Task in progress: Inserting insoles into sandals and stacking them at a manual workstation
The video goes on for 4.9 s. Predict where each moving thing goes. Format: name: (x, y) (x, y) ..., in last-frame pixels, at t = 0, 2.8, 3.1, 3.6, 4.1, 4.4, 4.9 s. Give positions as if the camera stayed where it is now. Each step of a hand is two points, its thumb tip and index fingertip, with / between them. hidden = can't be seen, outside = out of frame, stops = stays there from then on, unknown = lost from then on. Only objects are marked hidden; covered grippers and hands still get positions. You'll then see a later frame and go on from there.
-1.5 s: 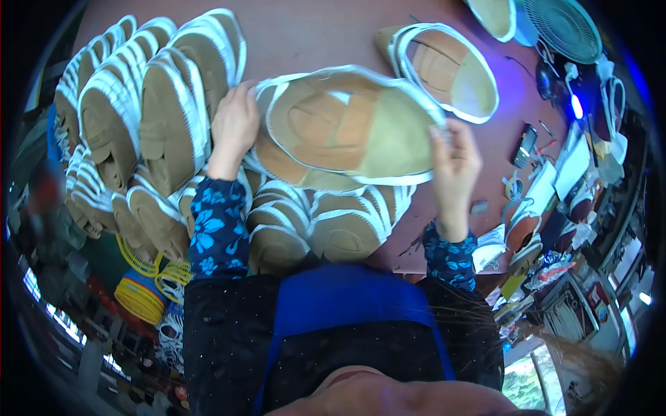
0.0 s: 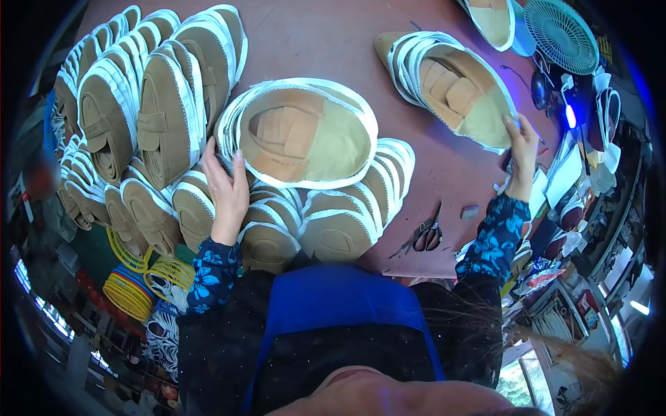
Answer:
stack of tan shoe uppers: (297, 133) (313, 121) (311, 118) (308, 114) (308, 117) (318, 116) (300, 119)
tan white-edged shoe upper: hidden (329, 118) (323, 121) (502, 24) (499, 29) stops
tan white-edged shoe upper: hidden hidden hidden (315, 108) (317, 110) (327, 113) (473, 95)
left hand: (238, 154)/(215, 141) (249, 116)/(255, 115) (252, 115)/(256, 114) (244, 114)/(254, 112) (243, 115)/(254, 112) (248, 110)/(261, 112) (240, 109)/(247, 121)
right hand: (508, 119)/(509, 113) (384, 116)/(392, 112) (374, 120)/(384, 112) (526, 66)/(531, 62) (411, 90)/(420, 84) (401, 110)/(409, 105) (513, 138)/(513, 134)

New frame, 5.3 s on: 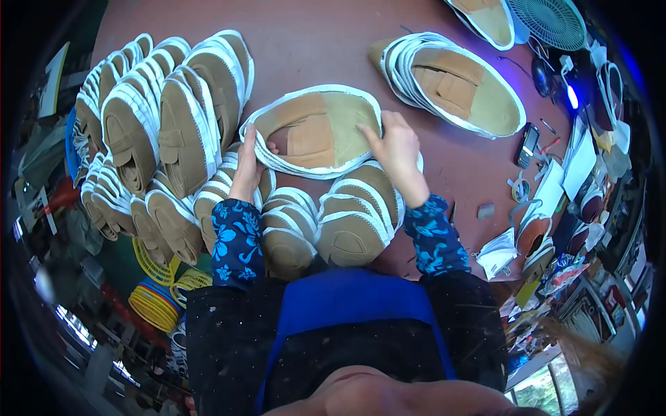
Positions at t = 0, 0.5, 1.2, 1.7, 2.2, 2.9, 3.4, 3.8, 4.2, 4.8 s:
stack of tan shoe uppers: (310, 132) (306, 139) (282, 139) (320, 125) (313, 127) (276, 128) (311, 127) (310, 127) (313, 125) (484, 111)
nested pile of tan shoe uppers: (447, 81) (447, 81) (447, 81) (447, 81) (447, 81) (447, 81) (447, 81) (447, 81) (447, 81) (468, 103)
tan white-edged shoe upper: (315, 128) (367, 102) (457, 87) hidden hidden hidden hidden hidden hidden hidden
tan white-edged shoe upper: hidden (310, 136) (349, 134) (477, 100) (470, 104) (470, 104) (470, 104) (470, 104) (470, 104) hidden
tan white-edged shoe upper: hidden hidden hidden (319, 124) (317, 121) (345, 115) (503, 18) (479, 6) (482, 18) (482, 18)
left hand: (249, 126)/(267, 136) (242, 128)/(270, 130) (246, 127)/(270, 126) (246, 119)/(270, 122) (246, 119)/(273, 124) (243, 116)/(267, 126) (243, 117)/(267, 126) (247, 112)/(271, 123) (243, 113)/(268, 123) (436, 69)/(417, 42)
right hand: (380, 121)/(386, 120) (429, 122)/(429, 113) (423, 130)/(427, 126) (530, 123)/(540, 123) (383, 118)/(386, 117) (417, 119)/(420, 114) (542, 69)/(544, 67) (503, 31)/(519, 38) (363, 131)/(381, 125) (527, 138)/(545, 130)

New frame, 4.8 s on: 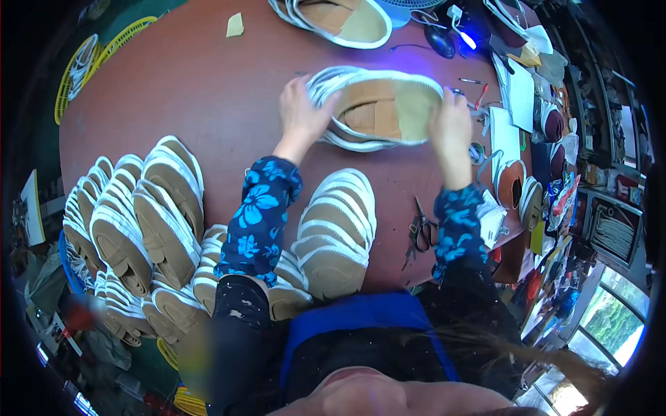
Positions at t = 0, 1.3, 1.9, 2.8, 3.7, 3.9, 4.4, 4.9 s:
nested pile of tan shoe uppers: (366, 108) (350, 129) (364, 127) (320, 124) stops
stack of tan shoe uppers: (169, 211) (176, 209) (216, 186) (240, 214) (249, 221) (254, 224) (248, 229) (244, 226)
tan white-edged shoe upper: hidden hidden hidden (239, 196) (235, 121) (233, 131) (233, 131) hidden
tan white-edged shoe upper: hidden hidden hidden hidden (255, 204) (263, 207) (245, 128) (238, 124)
left hand: (329, 96)/(306, 81) (213, 248)/(194, 237) (187, 232)/(200, 211) (199, 276)/(220, 247) (209, 278)/(224, 247) (214, 286)/(226, 265) (220, 291)/(230, 260) (221, 288)/(230, 265)
right hand: (435, 103)/(446, 86) (364, 156)/(381, 141) (344, 111)/(352, 97) (254, 142)/(257, 135) (273, 89)/(274, 87) (259, 131)/(275, 122) (277, 74)/(280, 70) (264, 160)/(271, 149)

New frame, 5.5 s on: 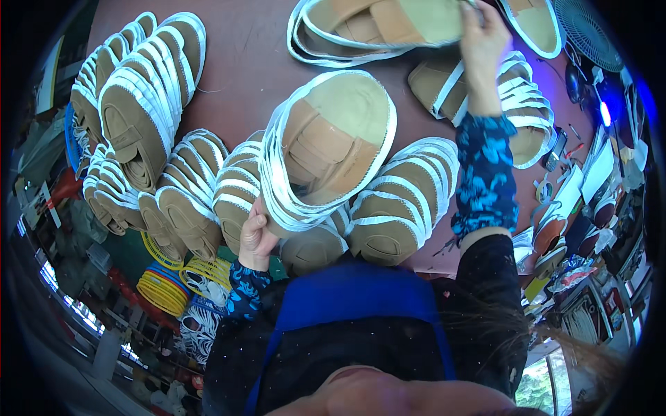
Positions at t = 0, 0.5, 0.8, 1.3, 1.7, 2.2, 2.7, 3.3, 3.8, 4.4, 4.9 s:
stack of tan shoe uppers: (325, 151) (315, 148) (316, 150) (306, 151) (304, 151) (299, 153) (299, 153) (278, 168) (303, 152) (306, 150) (327, 132)
tan white-edged shoe upper: (336, 138) (324, 131) (326, 132) (423, 28) (391, 21) hidden hidden hidden hidden hidden hidden
tan white-edged shoe upper: hidden hidden hidden (316, 135) (312, 136) (430, 34) (392, 20) (392, 20) (392, 20) (392, 20) hidden
tan white-edged shoe upper: hidden hidden hidden hidden hidden (303, 139) (305, 138) (353, 112) (318, 140) (323, 138) (446, 86)
left hand: (261, 217)/(277, 181) (254, 214)/(268, 181) (257, 214)/(268, 184) (242, 219)/(258, 186) (243, 218)/(253, 190) (249, 224)/(257, 188) (255, 223)/(258, 189) (252, 220)/(252, 194) (260, 221)/(254, 195) (271, 222)/(255, 191) (287, 153)/(301, 138)
right hand: (468, 10)/(473, 6) (376, 92)/(383, 85) (380, 85)/(386, 78) (493, 28)/(502, 33) (381, 84)/(392, 81) (522, 36)/(531, 30) (359, 94)/(369, 85) (409, 80)/(410, 81) (353, 115)/(366, 108) (352, 120)/(353, 108) (507, 89)/(525, 60)

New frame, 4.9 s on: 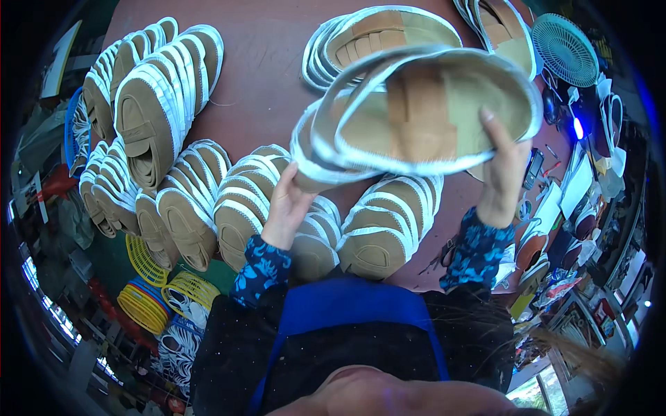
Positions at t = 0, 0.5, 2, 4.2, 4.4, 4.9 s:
stack of tan shoe uppers: (328, 151) (348, 144) (351, 146) (387, 250) (395, 269) (403, 290)
tan white-edged shoe upper: (435, 110) (420, 37) stops
left hand: (291, 166)/(303, 156) (278, 155)/(297, 153) (279, 135)/(289, 138) (346, 246)/(346, 214) (352, 256)/(354, 232) (378, 289)/(384, 258)
right hand: (485, 112)/(501, 87) (437, 86)/(452, 82) (304, 148)/(291, 147) (403, 209)/(398, 198) (414, 229)/(409, 216) (422, 255)/(417, 242)

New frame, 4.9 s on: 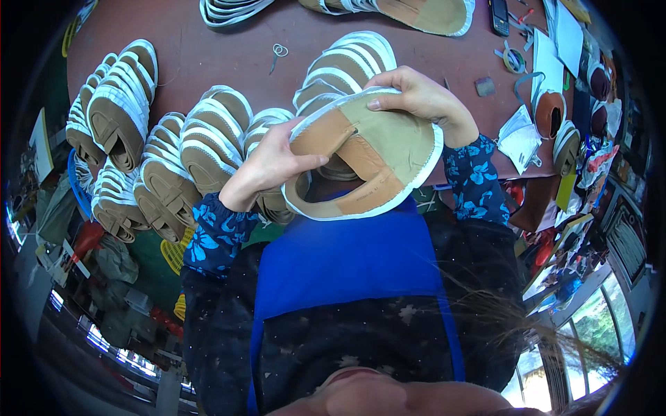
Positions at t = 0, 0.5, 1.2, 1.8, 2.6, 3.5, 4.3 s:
nested pile of tan shoe uppers: (401, 10) (401, 10) (401, 10) outside outside outside outside
stack of tan shoe uppers: (362, 154) (395, 154) (437, 9) hidden hidden hidden hidden
nested pile of tan shoe uppers: (237, 10) (237, 10) (237, 10) (237, 10) (237, 10) outside hidden
left hand: (325, 158)/(325, 126) (349, 165)/(346, 125) (307, 14)/(273, 12) outside outside outside (210, 155)/(200, 143)
right hand: (369, 108)/(363, 100) (409, 112)/(401, 105) outside outside outside (373, 2)/outside (391, 81)/(395, 63)

